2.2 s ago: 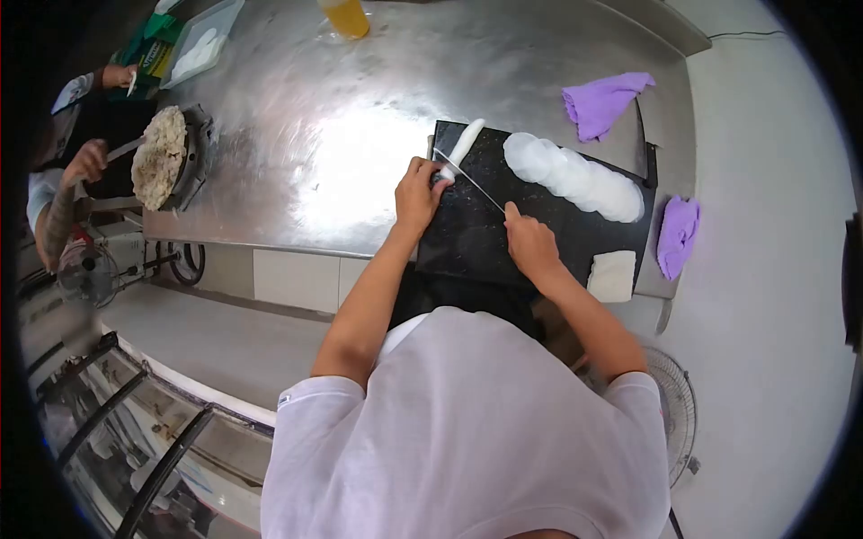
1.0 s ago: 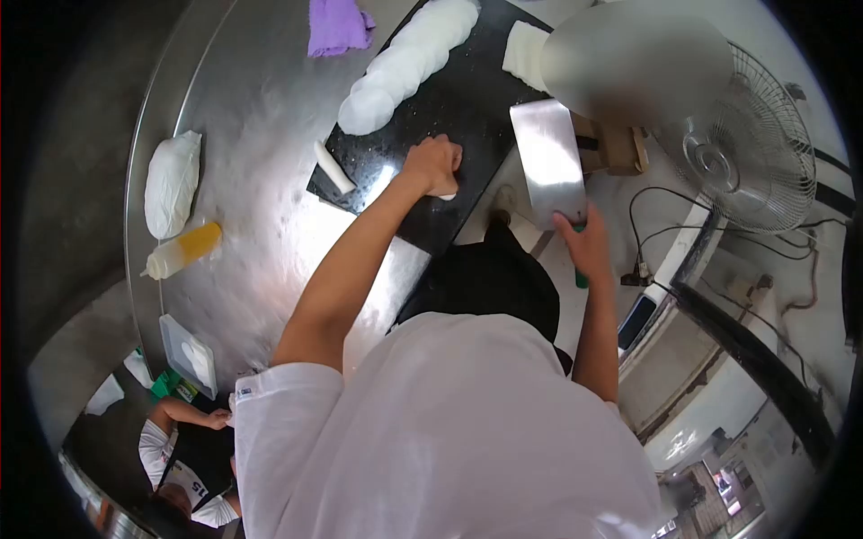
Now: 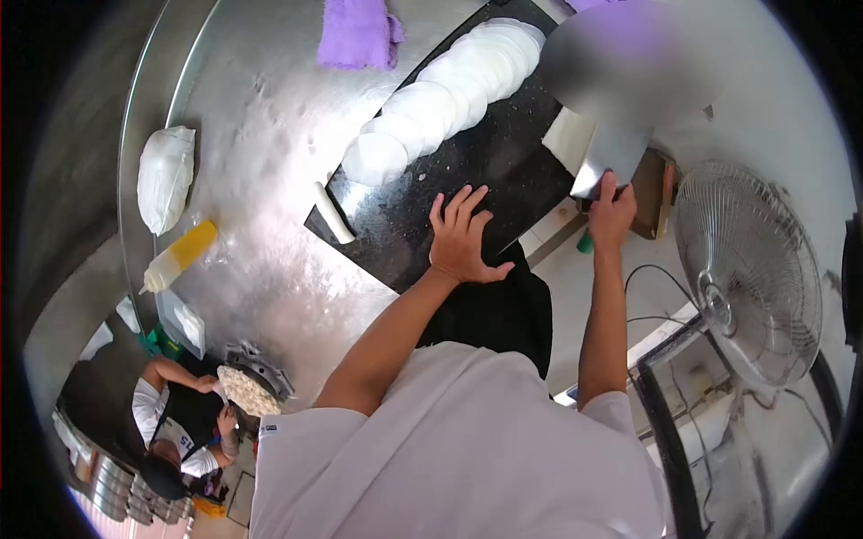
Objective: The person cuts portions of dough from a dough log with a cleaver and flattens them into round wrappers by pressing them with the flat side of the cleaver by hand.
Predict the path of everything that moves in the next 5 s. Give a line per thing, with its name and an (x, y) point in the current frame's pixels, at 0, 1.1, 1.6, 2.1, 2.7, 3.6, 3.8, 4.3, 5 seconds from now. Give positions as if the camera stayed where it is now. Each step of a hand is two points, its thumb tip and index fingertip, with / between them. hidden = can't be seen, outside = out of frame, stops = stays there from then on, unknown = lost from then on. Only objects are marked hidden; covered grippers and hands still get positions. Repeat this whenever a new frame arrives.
steel cleaver with green handle: (607, 162) (459, 280) (459, 261) (458, 251) (458, 272) (475, 257) (494, 242) (509, 231) (494, 244)
left hand: (511, 255)/(488, 212) (481, 259)/(484, 211) (493, 249)/(517, 203) (490, 248)/(529, 207) (483, 280)/(523, 241) (502, 259)/(535, 220) (526, 247)/(553, 201) (533, 228)/(556, 171) (528, 247)/(558, 204)
right hand: (606, 167)/(602, 175) (458, 297)/(484, 280) (456, 293)/(492, 263) (454, 287)/(489, 260) (452, 297)/(488, 272) (474, 299)/(500, 267) (498, 276)/(524, 244) (514, 260)/(541, 224) (509, 270)/(529, 232)

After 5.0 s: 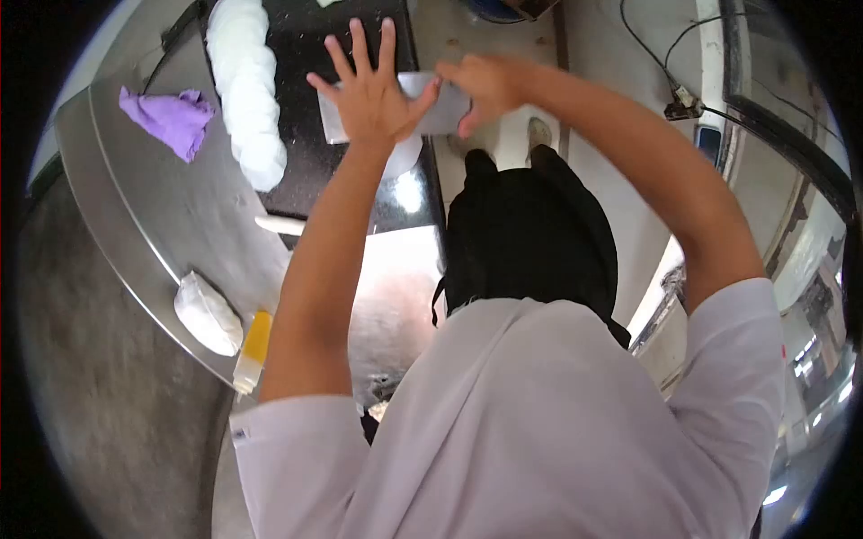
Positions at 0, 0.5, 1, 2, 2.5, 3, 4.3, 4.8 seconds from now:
steel cleaver with green handle: (411, 105) (407, 81) (387, 90) (493, 187) (372, 56) (432, 185) (340, 73) (302, 115)
dough piece / round wrapper: (403, 155) (403, 155) (403, 155) (377, 177) (365, 183) (292, 210) hidden hidden
left hand: (439, 72)/(392, 14) (421, 55)/outside (409, 68)/(409, 5) (371, 136)/(404, 113) (366, 130)/(371, 128) (315, 185)/(293, 166) (235, 212)/(216, 226) (315, 236)/(310, 245)
right hand: (467, 111)/(439, 63) (452, 104)/(424, 51) (422, 126)/(425, 72) (525, 228)/(530, 199) (423, 91)/(426, 61) (472, 216)/(477, 180) (388, 44)/(382, 29) (331, 78)/(324, 69)

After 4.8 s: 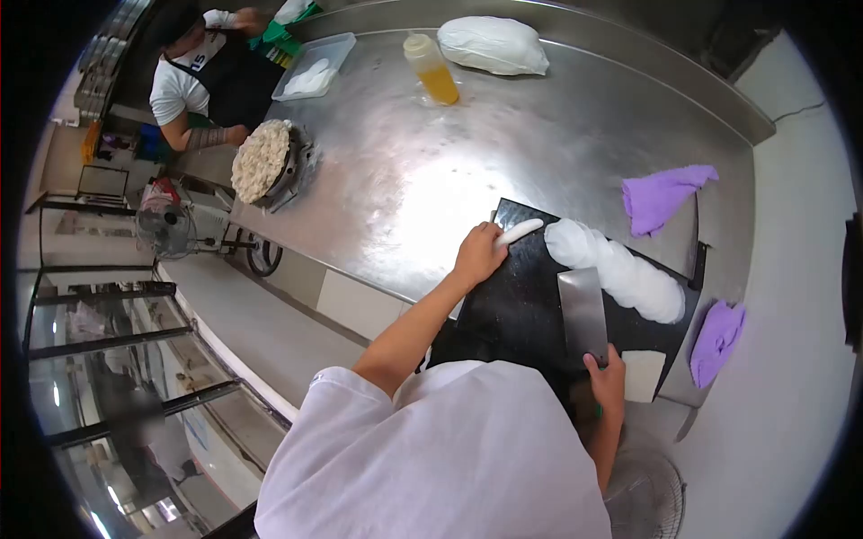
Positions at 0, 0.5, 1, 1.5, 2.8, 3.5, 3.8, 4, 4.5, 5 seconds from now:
steel cleaver with green handle: (583, 314) (558, 307) (527, 275) (511, 267) (541, 407) (598, 427) (638, 403) (628, 388) (630, 394) (564, 426)
white dough log: (518, 232) (513, 251) (510, 248) (523, 238) stops
dough piece / round wrapper: hidden hidden hidden (488, 245) (514, 328) hidden hidden hidden hidden (519, 331)
left hand: (504, 244)/(500, 232) (493, 264)/(495, 248) (488, 258)/(489, 248) (491, 246)/(492, 237) (517, 325)/(536, 318) (549, 355)/(580, 324) (552, 357)/(580, 318) (555, 354)/(580, 316) (544, 372)/(563, 335) (579, 339)/(588, 324)
right hand: (588, 351)/(594, 346) (563, 343)/(573, 341) (537, 316)/(549, 314) (510, 307)/(529, 298) (504, 414)/(511, 416) (570, 438)/(572, 434) (620, 411)/(611, 408) (616, 399)/(605, 404) (621, 398)/(605, 405) (545, 432)/(522, 439)

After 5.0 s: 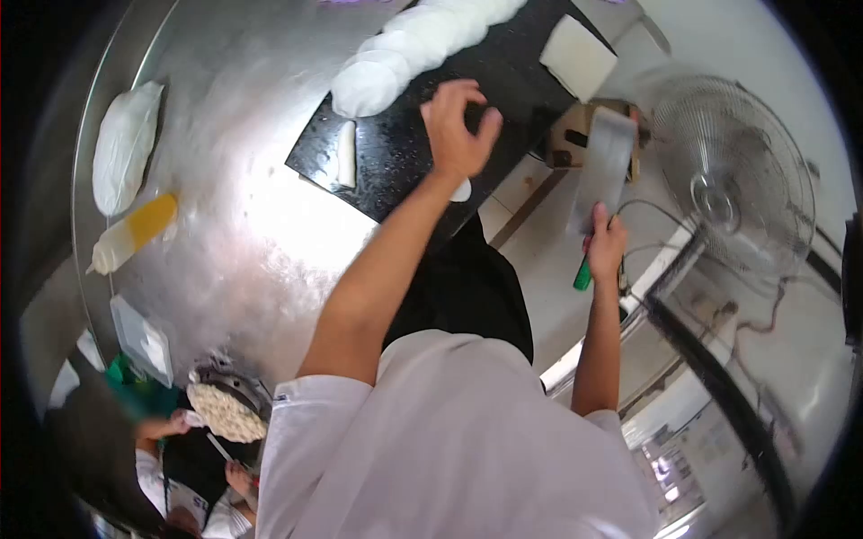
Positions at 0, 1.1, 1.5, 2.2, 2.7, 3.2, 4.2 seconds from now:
steel cleaver with green handle: (603, 172) (470, 181) (465, 195) (486, 152) (488, 151) (490, 161) (487, 174)
left hand: (501, 114)/(484, 94) (495, 163)/(503, 109) (488, 190)/(512, 139) (516, 150)/(549, 102) (514, 151)/(551, 106) (508, 172)/(540, 118) (510, 178)/(538, 124)
right hand: (601, 199)/(596, 227) (477, 221)/(502, 191) (464, 235)/(495, 201) (483, 195)/(517, 169) (476, 204)/(506, 171) (489, 211)/(516, 176) (495, 221)/(516, 181)

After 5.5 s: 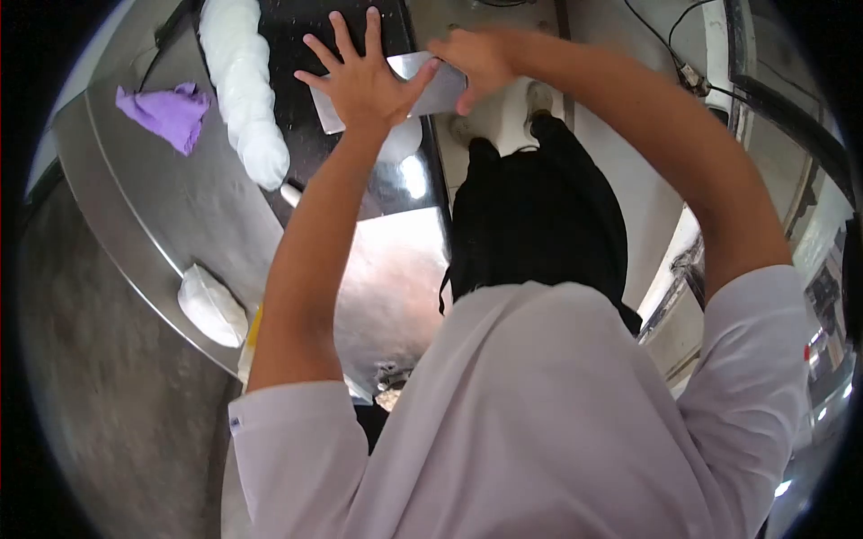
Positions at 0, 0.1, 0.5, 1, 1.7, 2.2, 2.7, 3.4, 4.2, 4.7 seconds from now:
steel cleaver with green handle: (411, 85) (407, 73) (411, 69) (380, 83) (361, 0) (515, 143) (365, 113) (393, 102) (381, 36) (384, 18)
dough piece / round wrapper: (401, 139) (401, 139) (401, 139) (401, 139) (401, 139) (392, 136) (332, 144) (265, 159) hidden hidden
right hand: (466, 105)/(436, 56) (464, 85)/(435, 38) (461, 83)/(429, 32) (436, 114)/(422, 61) (370, 13)/outside (549, 191)/(556, 155) (426, 151)/(421, 118) (453, 115)/(445, 83) (440, 25)/outside (444, 16)/outside

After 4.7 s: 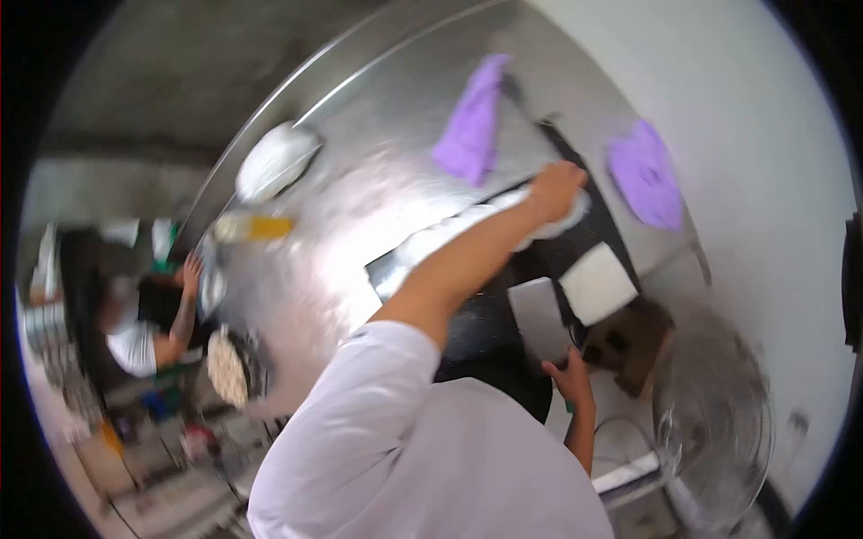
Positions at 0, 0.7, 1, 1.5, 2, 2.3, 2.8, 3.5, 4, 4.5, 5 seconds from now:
steel cleaver with green handle: (539, 321) (546, 320) (545, 321) (539, 315) (529, 304) (522, 303) (505, 312) (504, 314) (416, 305) (417, 302) (408, 305)
row of overlapping dough wrappers: (472, 222) (470, 226) (471, 225) (360, 209) (189, 296) (185, 307) (223, 276) (230, 297) stops
left hand: (568, 190)/(578, 176) (572, 192)/(577, 183) (567, 196)/(573, 190) (356, 149)/(355, 102) (121, 318)/(122, 302) (135, 293)/(137, 286) (220, 312)/(222, 309) (347, 309)/(345, 298) (391, 304)/(385, 294) (388, 303)/(381, 301) (382, 308)/(372, 303)
right hand: (543, 360)/(562, 346) (547, 359)/(562, 345) (548, 356)/(562, 341) (540, 353)/(550, 341) (529, 341)/(541, 332) (516, 336)/(532, 329) (493, 341)/(504, 341) (499, 349)/(508, 350) (446, 334)/(456, 321) (443, 331)/(451, 314) (426, 340)/(438, 326)

